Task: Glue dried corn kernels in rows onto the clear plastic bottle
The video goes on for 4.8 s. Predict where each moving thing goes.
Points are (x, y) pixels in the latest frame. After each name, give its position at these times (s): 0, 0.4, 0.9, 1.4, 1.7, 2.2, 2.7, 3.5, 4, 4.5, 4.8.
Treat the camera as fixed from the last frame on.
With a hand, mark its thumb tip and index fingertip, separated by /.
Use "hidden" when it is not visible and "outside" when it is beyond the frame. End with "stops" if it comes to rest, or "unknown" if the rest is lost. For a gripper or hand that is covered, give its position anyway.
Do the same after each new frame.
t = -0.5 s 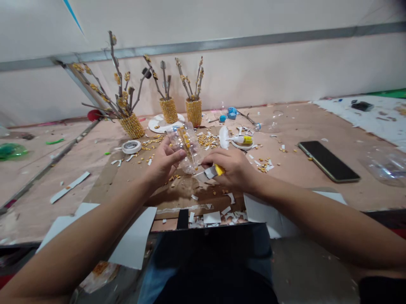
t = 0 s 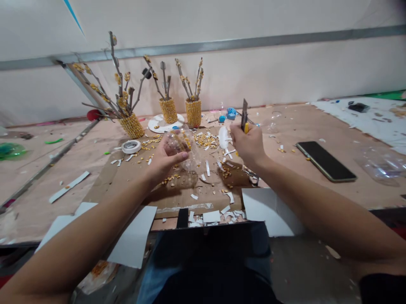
clear plastic bottle: (185, 152) (189, 160) stops
yellow utility knife: (245, 121) (246, 122) (230, 130) (232, 152) (229, 156) (228, 155) (237, 136) (215, 162) (218, 152) (221, 167) (217, 168)
left hand: (188, 156)/(181, 134) (197, 167)/(189, 135) (197, 168)/(189, 138) (192, 170)/(186, 133) (177, 157)/(172, 127) (175, 153)/(172, 130) (181, 157)/(180, 147) (207, 184)/(216, 178) (201, 164)/(199, 170) (203, 170)/(203, 171) (200, 161)/(196, 166)
right hand: (229, 129)/(233, 134) (228, 133)/(233, 128) (217, 140)/(221, 141) (232, 167)/(230, 166) (227, 169)/(227, 168) (230, 166)/(229, 165) (231, 157)/(229, 155) (211, 182)/(213, 181) (199, 168)/(208, 170) (206, 171)/(207, 171) (206, 183)/(215, 172)

